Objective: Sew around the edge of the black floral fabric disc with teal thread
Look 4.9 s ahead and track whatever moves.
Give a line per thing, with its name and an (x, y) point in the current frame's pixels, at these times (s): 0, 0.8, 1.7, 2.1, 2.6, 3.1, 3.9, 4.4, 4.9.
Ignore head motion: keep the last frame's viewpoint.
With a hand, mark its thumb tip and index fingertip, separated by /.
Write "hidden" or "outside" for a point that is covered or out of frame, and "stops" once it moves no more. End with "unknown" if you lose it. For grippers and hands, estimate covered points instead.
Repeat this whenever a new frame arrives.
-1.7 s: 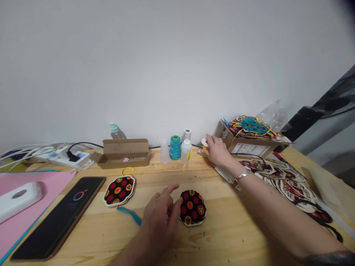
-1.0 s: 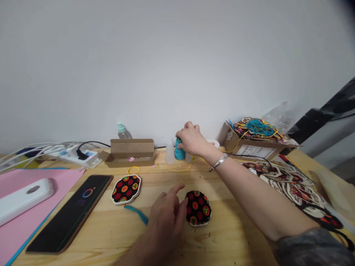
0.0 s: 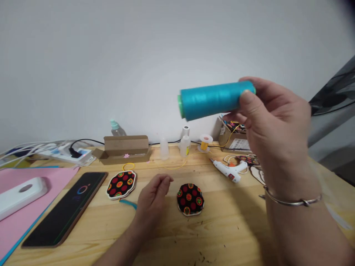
teal thread spool: (216, 100) (192, 156) (195, 157) stops
strand of teal thread: hidden hidden (192, 185) (183, 163) (223, 138) (190, 205) (206, 163) (209, 143) (207, 159)
left hand: (168, 179)/(172, 183) (193, 232)/(197, 237) (185, 203)/(186, 211) (169, 208)/(173, 211) (174, 216)/(178, 219) (197, 203)/(196, 216) (202, 166)/(211, 170) (201, 158)/(208, 165) (198, 164)/(201, 167)
right hand: (238, 99)/(235, 84) (191, 153)/(191, 143) (199, 166)/(202, 171) (193, 115)/(193, 121) (289, 52)/(275, 60) (194, 212)/(181, 196) (221, 157)/(215, 187) (225, 115)/(219, 132) (220, 158)/(219, 159)

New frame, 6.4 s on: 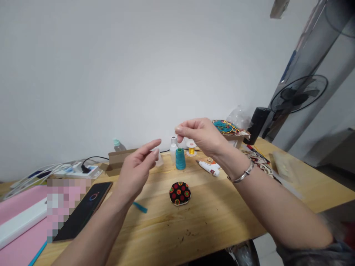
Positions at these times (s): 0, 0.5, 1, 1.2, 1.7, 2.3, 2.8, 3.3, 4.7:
strand of teal thread: (175, 133) (171, 157) (174, 178) (175, 172) (174, 188) (197, 181) (198, 177) (174, 187) (184, 193)
left hand: (158, 151)/(160, 141) (169, 166)/(175, 169) (169, 184)/(173, 190) (167, 189)/(172, 193) (165, 195)/(170, 202) (168, 198)/(171, 206) (165, 198)/(170, 194) unknown
right hand: (176, 129)/(178, 138) (168, 149)/(172, 157) (180, 175)/(189, 175) (180, 160)/(188, 164) (181, 180)/(183, 186) (226, 162)/(227, 170) (226, 160)/(226, 166) (177, 187)/(175, 193) (189, 182)/(190, 190)

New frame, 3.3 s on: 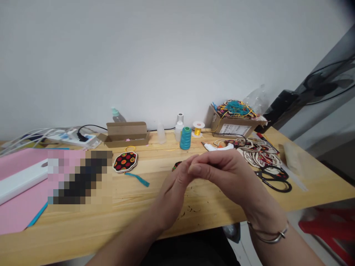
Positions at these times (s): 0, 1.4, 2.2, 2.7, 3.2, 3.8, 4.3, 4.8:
black scissors: (270, 177) (270, 177) (263, 175) (263, 178) (234, 190) (202, 189) (203, 183) (203, 188)
strand of teal thread: (187, 168) (191, 174) (177, 176) (174, 176) (177, 170) (174, 166) (177, 168) (178, 169)
right hand: (193, 168)/(188, 175) (200, 163)/(199, 171) (274, 180)/(267, 170) (278, 182)/(268, 177) (230, 195)/(221, 188) (210, 179)/(189, 207) (210, 175)/(188, 202) (204, 181)/(189, 206)

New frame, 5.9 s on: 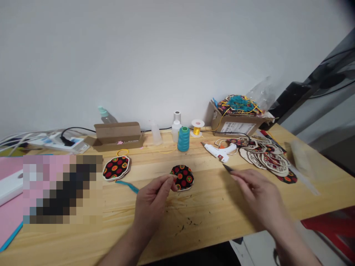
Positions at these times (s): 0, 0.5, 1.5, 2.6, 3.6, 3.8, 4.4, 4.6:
black scissors: (235, 174) (249, 189) (249, 189) (249, 189) (249, 189) (249, 189) (241, 181) (246, 186)
strand of teal thread: (174, 177) (182, 185) (182, 220) (179, 208) (182, 200) (181, 199) stops
left hand: (171, 181)/(175, 188) (181, 188)/(186, 195) (181, 203)/(185, 217) (179, 193)/(181, 195) (184, 202)/(185, 219) (184, 200)/(184, 215) (177, 196)/(180, 200) (179, 197)/(180, 201)
right hand: (233, 178)/(230, 178) (182, 185)/(182, 181) (183, 252)/(184, 262) outside (181, 198)/(184, 202) (180, 196)/(183, 200) (240, 181)/(241, 179) (253, 187)/(251, 180)

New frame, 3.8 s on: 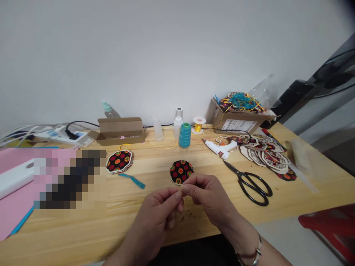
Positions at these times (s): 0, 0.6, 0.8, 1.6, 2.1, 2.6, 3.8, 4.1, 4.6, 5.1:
black scissors: (247, 183) (240, 176) (245, 181) (222, 221) (209, 218) (206, 208) (243, 185) stops
strand of teal thread: (182, 190) (180, 190) (181, 189) (178, 188) (179, 191) (178, 188) (183, 185) (180, 185) (183, 178) (169, 168)
left hand: (185, 191)/(184, 205) (178, 187)/(180, 192) (180, 188)/(181, 192) (176, 187)/(178, 193) (179, 190)/(181, 194) (179, 186)/(180, 192) (166, 171)/(184, 182) (170, 172)/(185, 183) (184, 178)/(188, 182) (169, 169)/(170, 173)
right hand: (181, 187)/(184, 191) (239, 176)/(240, 175) (251, 183)/(251, 176) (225, 252)/(220, 230) (199, 239)/(208, 231) (195, 220)/(200, 224) (191, 183)/(189, 172) (184, 183)/(182, 180) (189, 172)/(187, 178) (201, 171)/(199, 175)

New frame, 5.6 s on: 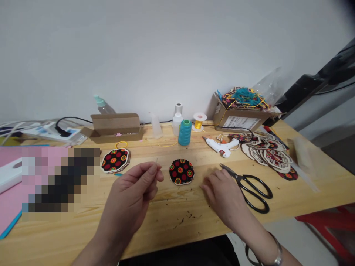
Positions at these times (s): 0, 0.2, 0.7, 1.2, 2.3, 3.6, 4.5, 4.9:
strand of teal thread: (158, 165) (167, 170) (185, 175) (184, 176) (185, 175) (186, 174) (192, 179) (188, 205)
left hand: (159, 169)/(159, 170) (168, 173)/(170, 176) (186, 173)/(190, 177) (185, 177)/(189, 185) (185, 177)/(186, 186) (188, 176)/(191, 186) (180, 184)/(184, 192) (194, 192)/(198, 205)
right hand: (206, 183)/(206, 186) (207, 182)/(205, 189) (196, 176)/(196, 183) (187, 173)/(188, 181) (187, 171)/(188, 179) (188, 173)/(188, 177) (208, 167)/(207, 173) (189, 227)/(183, 238)

